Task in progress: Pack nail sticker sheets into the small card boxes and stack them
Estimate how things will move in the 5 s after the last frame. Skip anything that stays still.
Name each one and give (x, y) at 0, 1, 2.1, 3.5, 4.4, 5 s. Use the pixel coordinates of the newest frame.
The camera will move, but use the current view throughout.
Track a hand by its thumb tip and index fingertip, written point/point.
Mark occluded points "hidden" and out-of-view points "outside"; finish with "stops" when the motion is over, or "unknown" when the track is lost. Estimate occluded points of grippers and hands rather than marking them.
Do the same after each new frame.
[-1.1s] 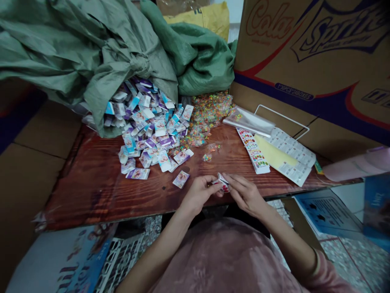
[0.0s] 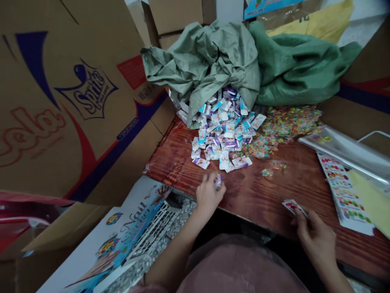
purple and white card box: (218, 181) (180, 170) stops
purple and white card box: (242, 162) (242, 162) (243, 162) (264, 201) (258, 196) (261, 199)
colorful nail sticker sheet: (294, 208) (288, 206) (288, 206) (276, 201) (267, 188) hidden
small clear packet of colorful candy: (267, 173) (267, 173) (267, 173) (267, 173) (272, 188) hidden
left hand: (222, 184)/(218, 175) (226, 162)/(224, 151) (243, 158)/(238, 153) (270, 207)/(270, 199) (267, 194)/(261, 194) (278, 199)/(270, 198)
right hand: (296, 213)/(292, 209) (291, 211)/(288, 214) (292, 209)/(285, 207) (278, 204)/(275, 203) (277, 188)/(270, 185) (280, 198)/(271, 186)

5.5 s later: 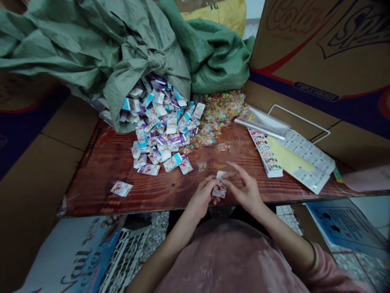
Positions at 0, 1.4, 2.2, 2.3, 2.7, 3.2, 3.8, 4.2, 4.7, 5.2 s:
purple and white card box: (219, 188) (219, 194) (182, 199) (183, 197) (181, 200) (166, 194) (144, 196) stops
purple and white card box: (186, 165) (186, 165) (186, 165) (186, 165) (186, 165) (186, 165) (184, 173) (194, 177) (201, 173) (223, 168)
colorful nail sticker sheet: (266, 152) (266, 152) (266, 152) (266, 152) (266, 152) (266, 152) (266, 152) (266, 152) (264, 146) (256, 149)
left hand: (220, 179)/(222, 183) (221, 185)/(222, 184) (180, 194)/(183, 189) (180, 193)/(183, 188) (180, 193)/(184, 189) (163, 189)/(167, 184) (186, 174)/(187, 171) (210, 182)/(206, 176) (220, 175)/(216, 175) (241, 172)/(236, 172)
right hand: (225, 181)/(225, 163) (224, 188)/(218, 187) (186, 196)/(185, 195) (187, 193)/(187, 193) (188, 201)/(182, 201) (181, 186)/(181, 185) (187, 182)/(190, 177) (259, 148)/(267, 142) (267, 146)/(271, 142) (253, 159)/(260, 151)

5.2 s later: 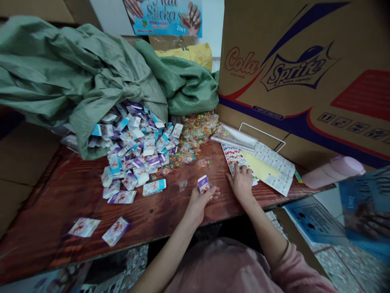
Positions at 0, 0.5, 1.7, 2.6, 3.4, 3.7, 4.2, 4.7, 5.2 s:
purple and white card box: (204, 185) (202, 178) (197, 188) (200, 193) (205, 196) (208, 201) (199, 200) (201, 200) (198, 197)
colorful nail sticker sheet: (232, 162) (221, 161) (207, 214) (217, 201) (213, 190) (208, 190) (201, 190) hidden hidden
small clear packet of colorful candy: (203, 163) (203, 163) (203, 163) (203, 163) (203, 163) (203, 163) (206, 162) (205, 187) hidden
left hand: (218, 187)/(215, 187) (216, 180)/(211, 180) (214, 193)/(205, 190) (215, 199)/(206, 193) (209, 200)/(206, 193) (210, 206)/(209, 199) (203, 197)/(200, 197) (204, 198)/(202, 197) (208, 198)/(205, 197)
right hand: (230, 172)/(236, 164) (224, 187)/(223, 190) (217, 199)/(211, 186) (219, 198)/(213, 193) (216, 193)/(210, 189) (213, 200)/(210, 199) (204, 167)/(202, 165) (206, 191)/(203, 191) (207, 195)/(204, 195)

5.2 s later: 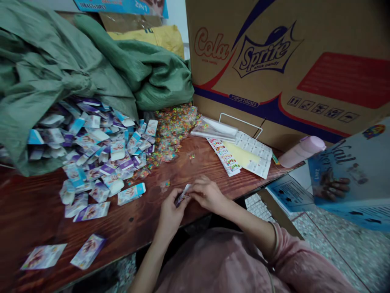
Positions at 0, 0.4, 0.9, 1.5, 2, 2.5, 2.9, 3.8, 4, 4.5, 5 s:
purple and white card box: (182, 195) (186, 194) (189, 198) (189, 197) (188, 201) (191, 200) (191, 203) (159, 216) (122, 219) (53, 239) (39, 237)
left hand: (191, 196)/(189, 195) (192, 194)/(188, 191) (188, 191)/(189, 189) (190, 190)/(188, 189) (189, 194)/(190, 191) (192, 197)/(190, 194) (194, 199)/(187, 195) (144, 221)/(140, 216) (104, 245)/(85, 245) (17, 289)/(13, 275) outside/(7, 275)
right hand: (190, 193)/(186, 193) (195, 189)/(186, 186) (195, 192)/(183, 191) (192, 193)/(190, 181) (191, 195)/(189, 192) (193, 192)/(192, 189) (194, 195)/(189, 195) (164, 222)/(160, 214) (123, 226)/(129, 216) (53, 246)/(59, 239) (41, 244)/(38, 242)

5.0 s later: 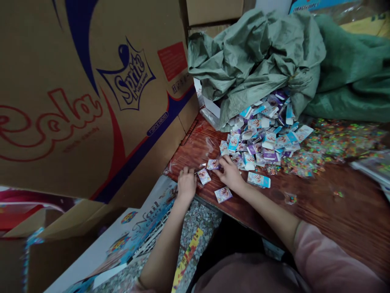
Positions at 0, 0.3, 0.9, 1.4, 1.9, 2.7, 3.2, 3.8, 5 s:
purple and white card box: (204, 176) (204, 176) (204, 176) (204, 176) (204, 176) (199, 164) (198, 165) (202, 167) (198, 157)
purple and white card box: (223, 195) (223, 195) (223, 195) (223, 195) (223, 195) (223, 195) (223, 195) (223, 195) (214, 187)
purple and white card box: (214, 164) (211, 162) (211, 163) (202, 161) (203, 158) (201, 152) stops
right hand: (215, 169)/(216, 168) (213, 166)/(212, 164) (214, 167)/(213, 164) (206, 164)/(206, 161) (207, 162)/(207, 158) (202, 169)/(200, 162) (203, 171)/(202, 164) (203, 174)/(201, 165) (219, 192)/(215, 186)

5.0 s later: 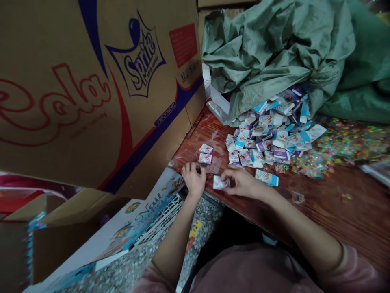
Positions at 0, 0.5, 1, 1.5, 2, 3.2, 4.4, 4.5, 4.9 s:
purple and white card box: (221, 182) (203, 161) (196, 156) stops
purple and white card box: (240, 169) (240, 169) (240, 169) (237, 170) (266, 188) (374, 209) (367, 226) (365, 228) (367, 224)
left hand: (200, 167)/(200, 168) (198, 166)/(201, 165) (197, 165)/(199, 164) (219, 170)/(215, 166) (268, 183)/(267, 185) outside/(381, 215) outside/(369, 230) outside/(368, 234) outside/(370, 227)
right hand: (227, 188)/(223, 181) (205, 168)/(204, 165) (202, 166)/(200, 164) (236, 176)/(238, 173) outside/(389, 206) outside outside/(380, 236) outside/(388, 235) (386, 254)/(373, 235)

